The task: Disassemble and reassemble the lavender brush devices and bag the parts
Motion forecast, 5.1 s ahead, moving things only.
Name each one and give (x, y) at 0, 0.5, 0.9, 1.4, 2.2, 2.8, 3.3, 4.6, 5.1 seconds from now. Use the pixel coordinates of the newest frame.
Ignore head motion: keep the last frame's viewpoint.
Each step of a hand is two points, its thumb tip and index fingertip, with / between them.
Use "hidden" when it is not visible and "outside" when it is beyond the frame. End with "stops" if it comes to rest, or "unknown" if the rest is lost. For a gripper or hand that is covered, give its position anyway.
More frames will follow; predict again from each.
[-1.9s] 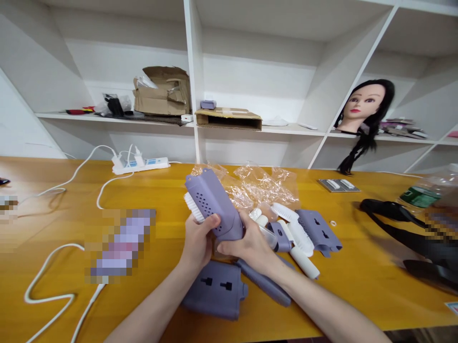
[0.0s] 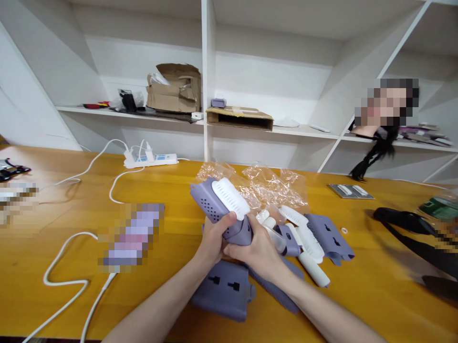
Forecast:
lavender housing with white brush head: (218, 203) (220, 201) (220, 200) (239, 191) (238, 195) (233, 198) (223, 190) (247, 193) (247, 197)
lavender end cap with insert: (240, 233) (241, 233) (242, 232) (253, 224) (252, 233) (254, 237) (240, 217) (244, 225) (241, 227)
left hand: (234, 212)/(230, 202) (239, 213)/(230, 199) (236, 209)/(232, 199) (252, 228)/(238, 195) (250, 238)/(241, 209) (255, 244)/(239, 221) (243, 222)/(231, 202) (250, 226)/(232, 190) (252, 226)/(238, 192)
right hand: (226, 248)/(235, 220) (226, 245)/(236, 223) (226, 245)/(236, 217) (260, 210)/(243, 223) (262, 226)/(245, 241) (264, 230)/(242, 233) (247, 221)/(244, 226) (247, 225)/(246, 217) (242, 225)/(244, 212)

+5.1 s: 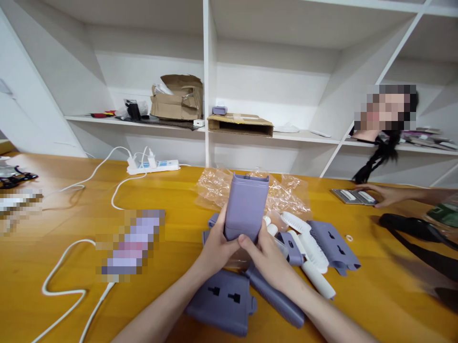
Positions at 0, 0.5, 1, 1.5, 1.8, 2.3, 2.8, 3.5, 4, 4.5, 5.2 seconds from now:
lavender housing with white brush head: (247, 204) (247, 202) (245, 203) (245, 203) (244, 202) (223, 210) (222, 217) (220, 213) (221, 211) (218, 210) (207, 208)
lavender end cap with insert: (240, 234) (240, 234) (243, 236) (241, 238) (242, 235) (250, 233) (247, 247) (244, 241) (242, 240) (241, 240) (235, 239)
left hand: (251, 234)/(237, 198) (250, 235)/(236, 197) (253, 247)/(237, 201) (253, 244)/(235, 203) (242, 246)/(230, 198) (236, 216)/(233, 208) (246, 236)/(235, 209) (236, 227)/(230, 203) (233, 223)/(230, 203) (230, 222)/(228, 205) (209, 209)/(223, 199)
right hand: (242, 233)/(244, 219) (244, 232)/(245, 223) (242, 238)/(244, 216) (240, 237)/(242, 217) (245, 238)/(241, 220) (248, 239)/(246, 220) (231, 259)/(240, 213) (232, 256)/(236, 224) (228, 255)/(237, 227) (226, 253)/(239, 221) (223, 256)/(236, 225)

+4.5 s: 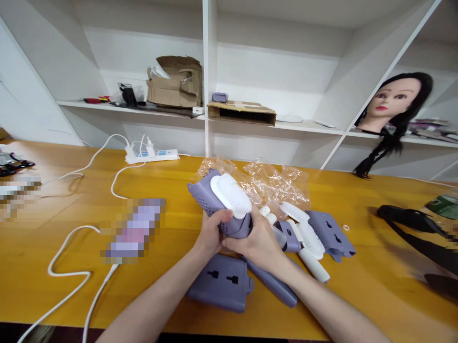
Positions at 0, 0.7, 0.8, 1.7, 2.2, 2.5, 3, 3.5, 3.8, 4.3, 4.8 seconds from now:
lavender housing with white brush head: (218, 198) (208, 197) (207, 195) (208, 193) (193, 192) (183, 188) (181, 184) (170, 182) (156, 180) (209, 195) (211, 194)
lavender end cap with insert: (241, 228) (235, 227) (234, 224) (241, 221) (239, 221) (238, 220) (240, 221) (242, 214) (241, 215) (243, 218) (247, 217)
left hand: (230, 210)/(228, 194) (209, 197)/(224, 187) (211, 197)/(224, 190) (215, 196)/(216, 193) (192, 184)/(198, 183) (178, 181)/(186, 177) (172, 184)/(179, 174) (159, 184)/(164, 169) (141, 185)/(149, 167) (194, 187)/(214, 183) (197, 186)/(218, 182)
right hand: (226, 239)/(239, 210) (223, 242)/(237, 214) (222, 242)/(236, 213) (237, 240)/(238, 200) (235, 235)/(234, 210) (236, 236)/(230, 212) (239, 234)/(232, 210) (248, 228)/(239, 195) (246, 230)/(239, 197) (246, 234)/(237, 205) (243, 237)/(242, 213)

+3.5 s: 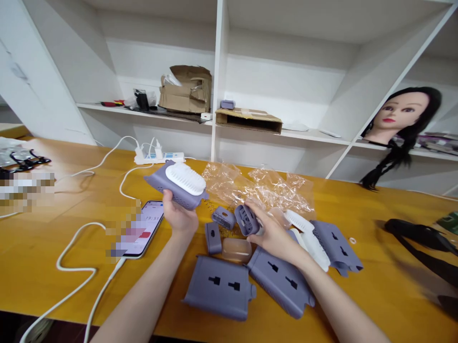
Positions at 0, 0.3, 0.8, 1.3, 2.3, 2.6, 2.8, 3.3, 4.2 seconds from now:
lavender housing with white brush head: (178, 185) (165, 182) (214, 199) (217, 198) (239, 223) (246, 216) (251, 213) (241, 199) (259, 216)
left hand: (168, 186)/(173, 172) (151, 186)/(159, 170) (201, 191)/(219, 188) (203, 190)/(224, 187) (227, 204)/(238, 201) (235, 200)/(235, 192) (237, 207)/(232, 193) (241, 214)/(233, 188) (263, 246)/(246, 197)
right hand: (251, 235)/(244, 201) (250, 237)/(243, 203) (249, 241)/(241, 210) (246, 244)/(246, 219) (248, 227)/(254, 197) (258, 205)/(255, 197) (262, 203)/(262, 209) (267, 205)/(255, 202) (267, 207)/(257, 204)

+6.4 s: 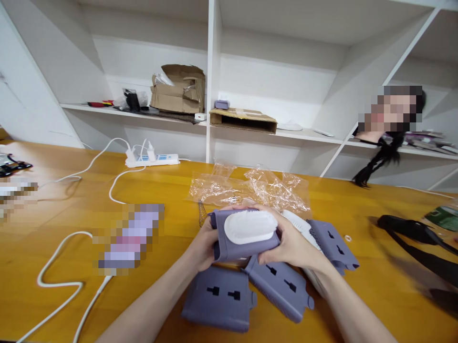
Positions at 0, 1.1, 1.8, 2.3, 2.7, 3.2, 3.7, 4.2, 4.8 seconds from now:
lavender housing with white brush head: (245, 233) (248, 237) (249, 236) (251, 227) (252, 221) (248, 222) (246, 237) (248, 239) (248, 241)
left hand: (238, 230)/(243, 209) (242, 230)/(243, 209) (241, 230)/(240, 198) (221, 228)/(232, 222) (230, 221)/(236, 221) (224, 219)/(219, 206) (241, 235)/(242, 206) (243, 237)/(245, 211) (240, 239)/(244, 217)

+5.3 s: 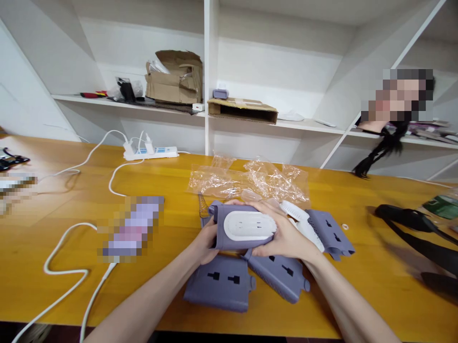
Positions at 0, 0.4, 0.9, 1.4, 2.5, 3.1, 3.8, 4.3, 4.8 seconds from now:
lavender housing with white brush head: (245, 227) (242, 223) (244, 228) (244, 227) (224, 203) (236, 211) (239, 219) (239, 221) (241, 217)
left hand: (236, 225)/(243, 204) (231, 223)/(237, 199) (235, 229)/(241, 199) (234, 225)/(241, 204) (207, 195)/(218, 186) (220, 204)/(230, 200) (230, 219)/(235, 193) (229, 220)/(236, 197) (224, 206)/(232, 190)
right hand: (251, 255)/(243, 201) (252, 253)/(246, 195) (251, 256)/(247, 201) (250, 255)/(246, 204) (261, 216)/(258, 187) (253, 229)/(255, 191) (248, 244)/(248, 194) (247, 247)/(247, 198) (252, 240)/(251, 193)

